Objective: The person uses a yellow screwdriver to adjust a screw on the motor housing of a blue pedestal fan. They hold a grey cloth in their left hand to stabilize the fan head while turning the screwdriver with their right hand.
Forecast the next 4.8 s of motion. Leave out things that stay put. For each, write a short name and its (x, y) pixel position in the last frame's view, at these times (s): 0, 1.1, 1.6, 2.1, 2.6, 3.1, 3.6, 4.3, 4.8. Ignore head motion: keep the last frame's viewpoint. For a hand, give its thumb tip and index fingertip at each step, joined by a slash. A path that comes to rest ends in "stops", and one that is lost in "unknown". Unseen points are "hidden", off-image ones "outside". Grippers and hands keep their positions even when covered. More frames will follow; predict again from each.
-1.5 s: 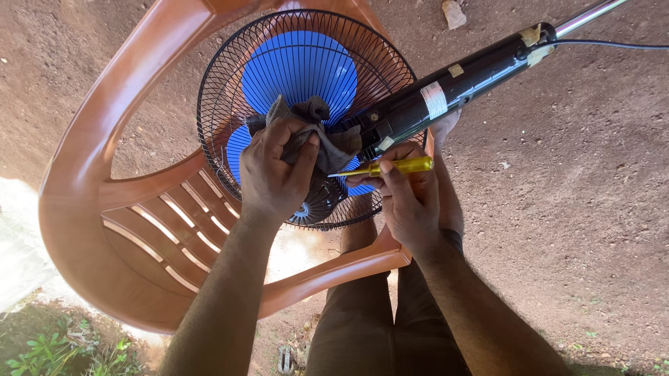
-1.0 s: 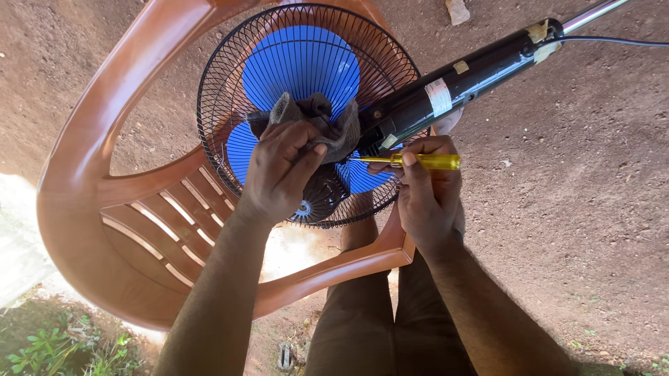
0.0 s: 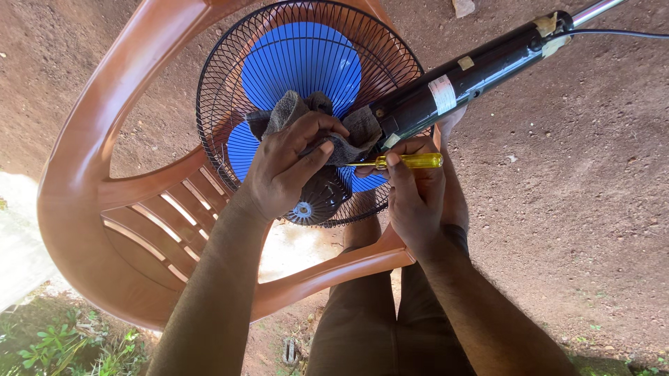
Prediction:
yellow screwdriver: (401, 161) (400, 162) (404, 159) (403, 157) (398, 160) (397, 150) (396, 147) (379, 190) (392, 166)
left hand: (328, 144)/(339, 129) (331, 145)/(323, 134) (332, 139)/(334, 136) (325, 138)/(334, 128) (329, 138)/(340, 128) (336, 146)/(340, 129) (323, 165)/(335, 131) (322, 160)/(329, 137) (330, 154)/(329, 131)
right hand: (393, 155)/(390, 151) (399, 153)/(394, 152) (399, 153)/(395, 151) (401, 150)/(397, 148) (385, 158)/(387, 156) (387, 147)/(389, 149) (379, 150)/(387, 145) (361, 186)/(377, 171) (372, 169)/(381, 155)

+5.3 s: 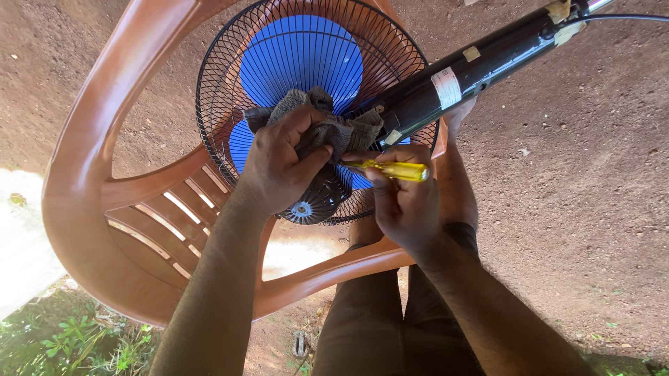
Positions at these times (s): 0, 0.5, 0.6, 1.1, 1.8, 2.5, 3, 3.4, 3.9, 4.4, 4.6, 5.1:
yellow screwdriver: (389, 169) (409, 155) (410, 155) (404, 163) (398, 163) (403, 157) (406, 155) (397, 160) (407, 156) (404, 162) (415, 160) (414, 163)
left hand: (326, 149)/(323, 125) (323, 142)/(323, 127) (322, 142)/(324, 127) (324, 137)/(332, 125) (328, 141)/(336, 126) (327, 137)/(337, 125) (332, 141)/(336, 119) (331, 139)/(335, 123) (333, 141)/(336, 125) stops
right hand: (372, 168)/(382, 158) (405, 154)/(404, 147) (408, 154)/(404, 146) (393, 167)/(396, 154) (393, 164)/(391, 152) (395, 159)/(393, 150) (398, 158)/(396, 147) (393, 162)/(392, 150) (401, 157)/(400, 147) (399, 166)/(397, 153) (411, 165)/(410, 152) (405, 166)/(405, 153)

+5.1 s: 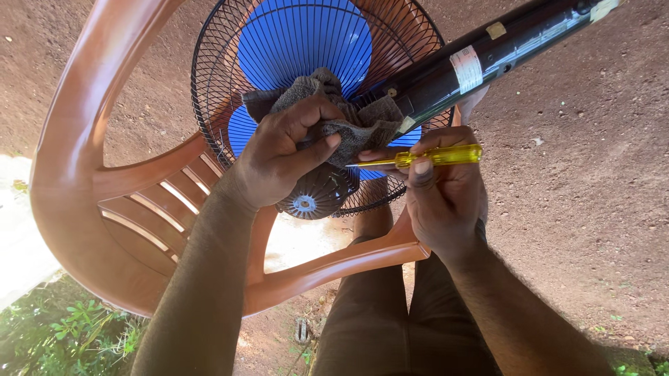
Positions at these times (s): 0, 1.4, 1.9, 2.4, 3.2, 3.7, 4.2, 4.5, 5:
yellow screwdriver: (423, 158) (414, 153) (407, 165) (392, 189) (404, 156) (413, 136) (410, 148) (417, 142) (410, 146)
left hand: (335, 138)/(342, 128) (341, 147)/(339, 129) (338, 159)/(340, 145) (347, 153)/(344, 136) (343, 150)/(339, 133) (340, 162)/(340, 137) (333, 150)/(335, 135) stops
right hand: (413, 162)/(413, 148) (410, 155)/(405, 145) (390, 170)/(401, 155) (376, 184)/(388, 168) (375, 168)/(381, 155) (409, 137)/(405, 133) (409, 148)/(403, 141) (416, 141)/(408, 133) (397, 156)/(400, 144)

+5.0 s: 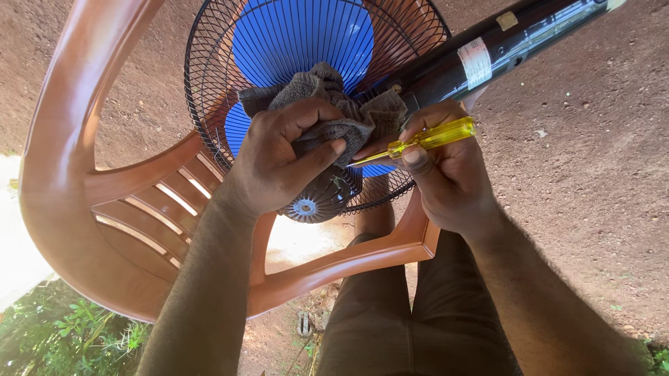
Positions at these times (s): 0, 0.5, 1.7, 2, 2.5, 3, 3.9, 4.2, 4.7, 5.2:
yellow screwdriver: (421, 141) (415, 164) (414, 154) (415, 155) (410, 158) (414, 157) (415, 150) (407, 177) (440, 167) (411, 169)
left hand: (340, 147)/(343, 126) (348, 157)/(342, 134) (345, 134)/(339, 121) (339, 130)/(333, 121) (335, 130)/(331, 119) (331, 136)/(335, 119) (335, 134)/(334, 123) (338, 141)/(337, 131) (333, 132)/(334, 122) (331, 134)/(330, 119)
right hand: (407, 152)/(411, 138) (387, 173)/(401, 156) (401, 158)/(403, 147) (404, 162)/(410, 148) (397, 164)/(404, 151) (400, 164)/(407, 150) (398, 159)/(403, 144) (386, 180)/(397, 162) (423, 170)/(435, 153) (392, 173)/(402, 156)

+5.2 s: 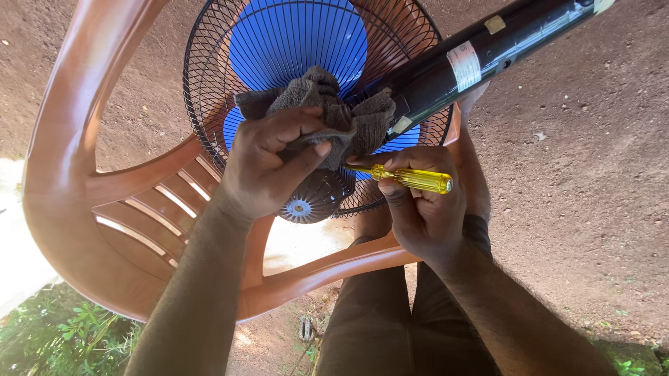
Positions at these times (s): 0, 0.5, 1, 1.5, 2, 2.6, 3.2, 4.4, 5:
yellow screwdriver: (403, 176) (437, 154) (422, 160) (408, 173) (406, 179) (407, 162) (393, 184) (424, 166) (426, 145)
grey cloth: (320, 114) (323, 114) (322, 100) (326, 103) (325, 105) (322, 106) (326, 110) (337, 101) (339, 105)
left hand: (326, 145)/(325, 131) (329, 145)/(328, 131) (366, 121)/(354, 115) (362, 122)/(359, 122) (360, 118)/(358, 123) (358, 114)/(354, 123) (350, 105)/(340, 117) (301, 153)/(331, 123) (307, 154)/(336, 130)
right hand: (385, 181)/(394, 164) (429, 161)/(428, 149) (409, 165)/(407, 150) (394, 179)/(393, 160) (393, 182)/(390, 165) (391, 169)/(389, 154) (376, 181)/(376, 169) (408, 171)/(402, 157) (424, 148)/(406, 141)

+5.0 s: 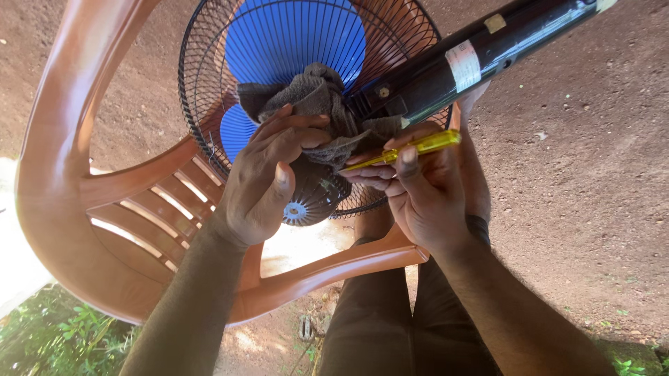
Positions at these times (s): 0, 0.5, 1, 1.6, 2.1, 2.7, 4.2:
yellow screwdriver: (410, 150) (392, 213) (395, 231) (413, 194) (413, 184) (409, 191) (416, 165)
left hand: (287, 164)/(321, 137) (294, 167)/(320, 141) (299, 163)/(321, 151) (307, 158)/(324, 145) (305, 161)/(326, 143) (304, 164)/(325, 141) (305, 169)/(329, 138)
right hand: (408, 153)/(391, 146) (372, 202)/(373, 186) (368, 222)/(373, 209) (388, 198)/(391, 181) (397, 179)/(395, 168) (391, 195)/(387, 172) (398, 179)/(393, 168)

